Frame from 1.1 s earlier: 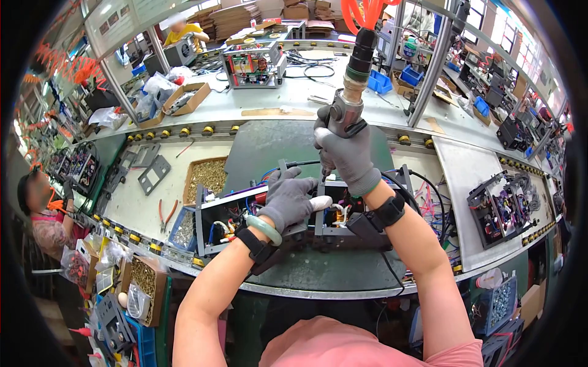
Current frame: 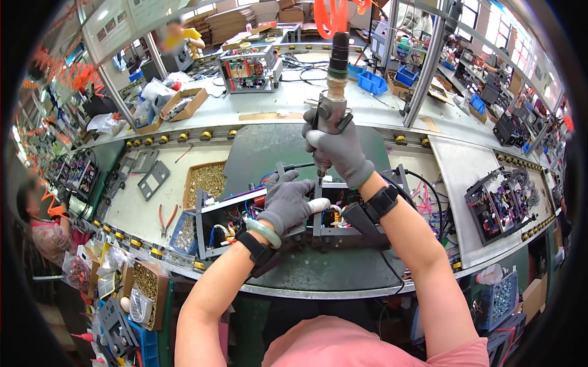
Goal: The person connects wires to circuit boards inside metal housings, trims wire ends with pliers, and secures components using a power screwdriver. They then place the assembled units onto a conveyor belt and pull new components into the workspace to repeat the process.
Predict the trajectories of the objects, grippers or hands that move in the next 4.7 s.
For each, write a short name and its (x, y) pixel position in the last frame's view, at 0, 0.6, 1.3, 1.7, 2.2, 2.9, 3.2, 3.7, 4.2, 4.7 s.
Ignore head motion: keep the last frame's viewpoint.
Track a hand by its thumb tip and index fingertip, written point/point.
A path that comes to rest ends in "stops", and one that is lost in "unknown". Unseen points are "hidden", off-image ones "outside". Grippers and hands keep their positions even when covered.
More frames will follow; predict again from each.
pneumatic screwdriver: (333, 105) (509, 179) (515, 294) (494, 285) (481, 279) stops
assembled dark metal unit with power cord: (241, 220) (242, 223) (317, 246) (306, 241) hidden hidden hidden hidden (100, 190) (100, 190)
assembled dark metal unit with power cord: (356, 211) (356, 211) (356, 211) (305, 217) (188, 193) (156, 193) (145, 193) (130, 193) stops
dark green pallet board: (308, 220) (308, 220) (312, 209) (291, 198) (208, 172) (170, 168) stops
light gray pallet board: (476, 202) (476, 202) (476, 202) (476, 202) (476, 202) (481, 186) (455, 200) (406, 223) stops
open metal housing with purple circuit board: (492, 211) (492, 211) (492, 211) (492, 211) (492, 211) (484, 209) (448, 210) (280, 209) (278, 210) (260, 212)
open metal housing with purple circuit board: (515, 198) (515, 198) (515, 198) (515, 198) (515, 198) (508, 204) (503, 208) (431, 209) (396, 163) (420, 210)
left hand: (328, 204)/(314, 185) (330, 205)/(323, 184) (410, 262)/(407, 256) (353, 264)/(351, 257) (261, 246)/(252, 228) (298, 273)/(291, 259) (327, 235)/(332, 215) (250, 192)/(255, 178) (225, 200)/(227, 189) (227, 210)/(221, 204)
right hand: (309, 134)/(305, 122) (422, 198)/(430, 165) (488, 296)/(497, 286) (468, 276)/(474, 273) (426, 294)/(426, 293) (440, 225)/(447, 221) (362, 257)/(366, 247) (371, 253)/(391, 238) (378, 199)/(395, 187) (397, 253)/(417, 230)

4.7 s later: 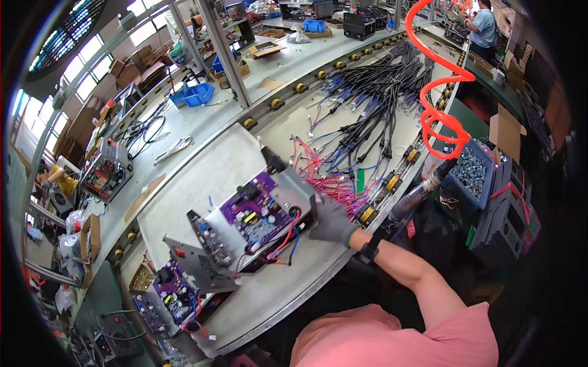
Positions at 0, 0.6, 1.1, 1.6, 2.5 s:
open metal housing with purple circuit board: (179, 292) (140, 326) (175, 299) (182, 301) (172, 342)
open metal housing with purple circuit board: (253, 216) (231, 245) stops
red and green cutting pliers: hidden (300, 217) (343, 145) (324, 275) (270, 311)
left hand: (168, 302)/(162, 301) (178, 297)/(169, 294) (187, 331)/(182, 328) (210, 313)/(207, 312) (218, 321)/(218, 315)
right hand: (310, 233)/(314, 196) (306, 214)/(307, 206) (353, 149)/(344, 137) (338, 259)/(326, 255) (286, 320)/(265, 306)

